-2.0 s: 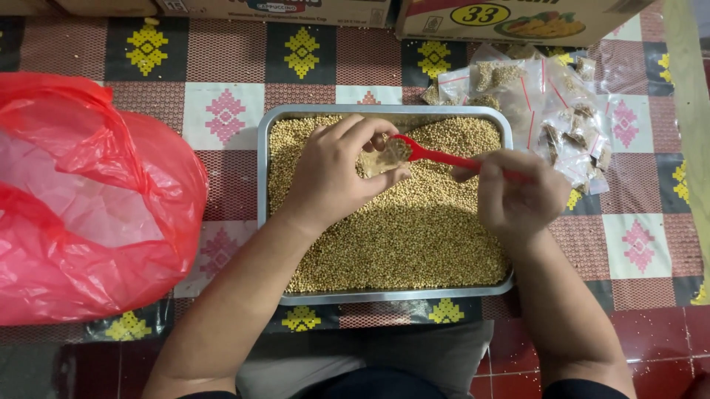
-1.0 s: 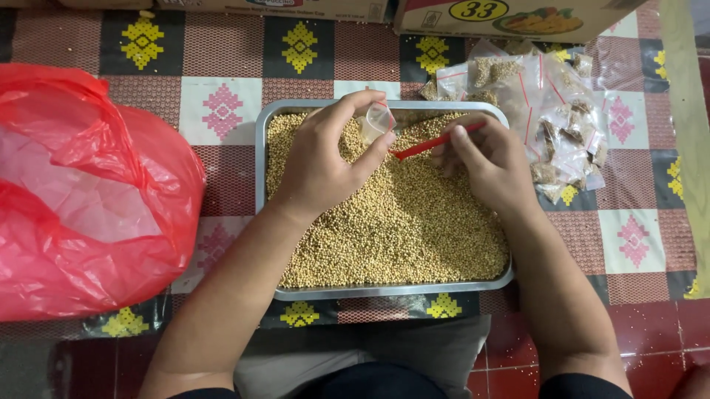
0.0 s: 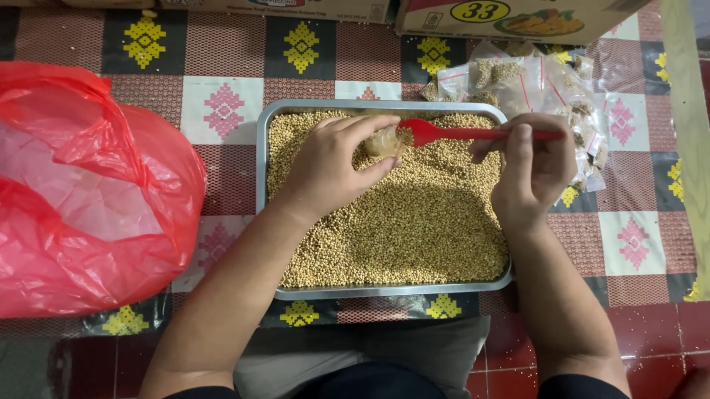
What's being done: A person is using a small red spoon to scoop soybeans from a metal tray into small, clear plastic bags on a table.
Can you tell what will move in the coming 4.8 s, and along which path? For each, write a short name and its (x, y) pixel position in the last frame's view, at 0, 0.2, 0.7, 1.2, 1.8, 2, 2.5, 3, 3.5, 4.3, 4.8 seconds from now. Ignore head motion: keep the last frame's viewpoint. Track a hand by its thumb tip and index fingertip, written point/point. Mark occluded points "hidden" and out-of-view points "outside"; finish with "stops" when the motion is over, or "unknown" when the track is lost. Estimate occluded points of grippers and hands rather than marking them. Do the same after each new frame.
small red plastic spoon: (475, 134) (489, 122) (428, 149) (435, 162) (435, 162) (435, 162) (435, 162) (435, 162) (435, 162) (442, 136) (432, 154)
small clear zip bag: (384, 143) (384, 138) (383, 168) (398, 179) (419, 169) (421, 168) (422, 172) (457, 126) (522, 99) stops
left hand: (398, 162)/(399, 125) (400, 157)/(393, 123) (406, 155)/(388, 134) (415, 184)/(417, 154) (427, 193)/(420, 160) (416, 165)/(409, 161) (418, 178)/(414, 171) (420, 171)/(415, 126) (398, 136)/(393, 101) (28, 164)/(52, 187) (151, 203)/(106, 175)
right hand: (524, 129)/(515, 124) (537, 120)/(528, 117) (442, 147)/(445, 140) (420, 184)/(423, 172) (442, 158)/(450, 158) (436, 159)/(445, 156) (426, 173)/(432, 167) (483, 125)/(480, 119) (509, 101)/(525, 78) (453, 135)/(465, 134) (447, 143)/(456, 139)

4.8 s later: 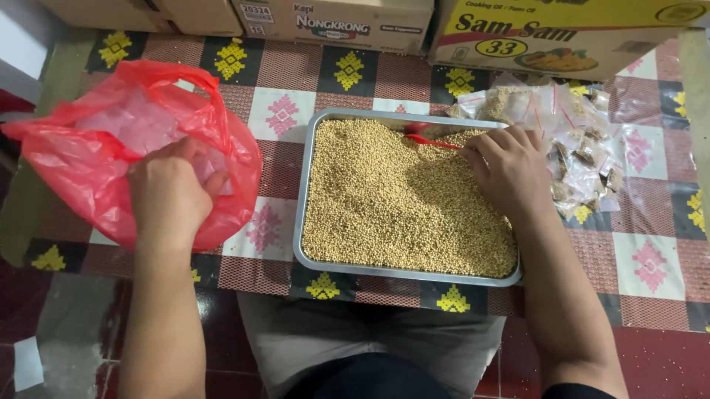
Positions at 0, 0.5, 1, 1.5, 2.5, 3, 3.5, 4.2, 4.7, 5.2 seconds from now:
small red plastic spoon: (446, 145) (445, 149) (448, 148) (461, 141) (454, 144) (467, 137) (461, 139) (478, 133) (471, 137) (470, 139)
small clear zip bag: hidden (167, 152) (255, 170) (419, 112) (398, 127) (403, 143) (401, 149) (404, 143) (405, 146) (406, 149)
left hand: (221, 176)/(195, 149) (180, 157)/(173, 157) (262, 176)/(239, 175) (410, 136)/(423, 117) (404, 131)/(403, 120) (407, 144)/(414, 130) (416, 163)/(413, 140) (416, 157)/(412, 136) (420, 161)/(415, 142) (411, 160)/(414, 144)
right hand: (464, 150)/(473, 147) (462, 151)/(470, 146) (458, 150)/(466, 142) (462, 155)/(462, 145) (490, 134)/(481, 141) (512, 131)/(502, 133) (497, 143)/(489, 147) (511, 138)/(506, 137) (510, 127)/(500, 130) (509, 148)/(506, 142)

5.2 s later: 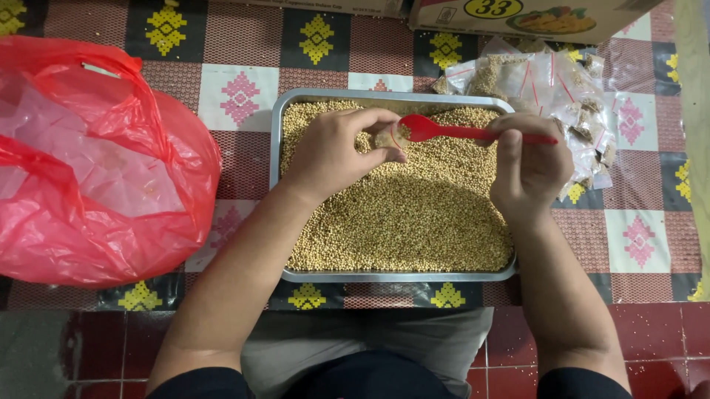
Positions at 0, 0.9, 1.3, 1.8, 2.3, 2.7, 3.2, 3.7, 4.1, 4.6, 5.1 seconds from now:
small red plastic spoon: (473, 133) (443, 153) (443, 153) (443, 153) (443, 153) (443, 153) (443, 153) (443, 153) (427, 166) stops
small clear zip bag: (389, 137) (399, 163) (415, 154) (419, 165) (418, 164) (431, 149) (576, 78) (547, 86) stops
small clear zip bag: hidden hidden hidden hidden hidden hidden hidden hidden hidden (133, 170) (107, 186)
left hand: (395, 149)/(397, 129) (417, 188)/(418, 152) (415, 165)/(419, 154) (416, 168)/(412, 158) (414, 168)/(412, 163) (422, 169)/(416, 143) (412, 145)/(399, 127) (361, 159)/(348, 126) (84, 163)/(66, 142) (162, 166)/(129, 156) (77, 164)/(49, 141)
right hand: (510, 134)/(505, 126) (417, 174)/(421, 158) (437, 163)/(440, 153) (432, 169)/(437, 157) (433, 168)/(436, 156) (453, 139)/(457, 135) (589, 77)/(596, 76) (506, 106)/(516, 93) (442, 168)/(441, 155) (443, 159)/(450, 150) (444, 156)/(451, 147)

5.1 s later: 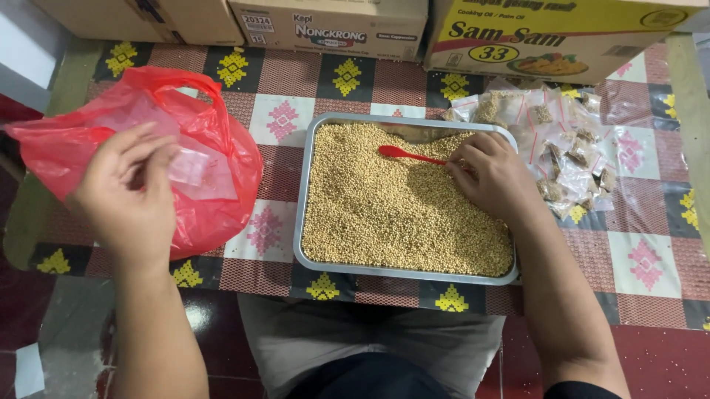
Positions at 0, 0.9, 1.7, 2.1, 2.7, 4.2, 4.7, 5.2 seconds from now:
small red plastic spoon: (422, 158) (440, 141) (441, 148) (444, 145) (468, 132) (467, 129) (454, 149) (477, 136)
small clear zip bag: (184, 166) (405, 118) (393, 115) (402, 122) (408, 126) (405, 132) (405, 133) (407, 147)
left hand: (168, 148)/(154, 129) (401, 120)/(403, 117) (404, 114)/(407, 107) (406, 126)/(400, 107) (407, 124)/(406, 122) (416, 145)/(411, 123) (417, 144)/(412, 124) (415, 156)/(419, 139)
right hand: (448, 166)/(455, 159) (461, 146)/(463, 137) (467, 148)/(460, 146) (483, 132)/(472, 139) (519, 122)/(504, 126) (498, 127)/(493, 129) (493, 128)/(482, 137) (523, 130)/(513, 131)

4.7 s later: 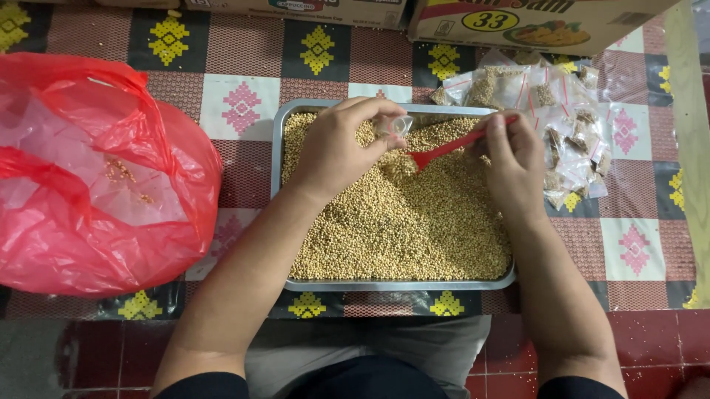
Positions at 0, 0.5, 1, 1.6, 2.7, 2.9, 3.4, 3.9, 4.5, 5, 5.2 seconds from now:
small red plastic spoon: (451, 146) (482, 135) (451, 135) (430, 164) stops
small clear zip bag: (394, 127) (396, 143) (393, 132) (412, 161) (422, 162) (421, 159) (425, 163) (421, 168) (527, 110) (538, 96) (540, 95)
left hand: (409, 141)/(403, 116) (406, 153)/(410, 133) (415, 151)/(392, 123) (422, 177)/(419, 150) (425, 168)/(425, 161) (424, 164)/(420, 164) (419, 163)/(419, 161) (420, 165)/(419, 161) (411, 154)/(420, 125) (409, 137)/(414, 120) (413, 127)/(416, 100)
right hand: (495, 119)/(481, 128) (533, 125)/(520, 125) (478, 129)/(475, 126) (428, 176)/(432, 162) (435, 167)/(439, 159) (437, 167)/(441, 160) (437, 163)/(444, 154) (437, 172)/(435, 163) (553, 110)/(552, 110) (519, 110)/(526, 115) (526, 108)/(540, 95)

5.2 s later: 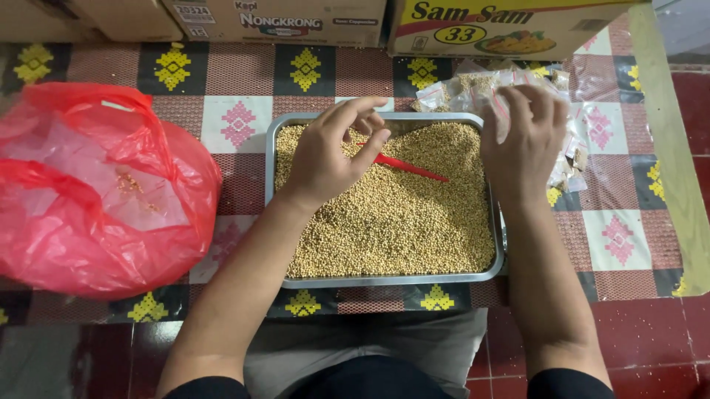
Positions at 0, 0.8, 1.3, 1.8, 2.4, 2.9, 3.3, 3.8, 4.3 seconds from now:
small red plastic spoon: (403, 166) (400, 144) (398, 153) (395, 151) (413, 145) (412, 143) (412, 154) (422, 149) (440, 132)
small clear zip bag: hidden hidden hidden (142, 221) (378, 120) (372, 118) (372, 114) (367, 125) (366, 137)
left hand: (388, 132)/(389, 107) (128, 190)/(76, 162) (130, 187)/(119, 189) (147, 236)/(129, 247) (368, 125)/(368, 121) (360, 126)/(353, 113) (360, 130)/(372, 123) (370, 127)/(366, 121) (366, 132)/(365, 120)
right hand: (495, 111)/(506, 99) (420, 154)/(429, 149) (420, 157)/(427, 153) (419, 157)/(428, 153) (437, 141)/(434, 138) (426, 155)/(423, 145) (429, 154)/(425, 147) (446, 141)/(438, 140) (476, 124)/(464, 123)

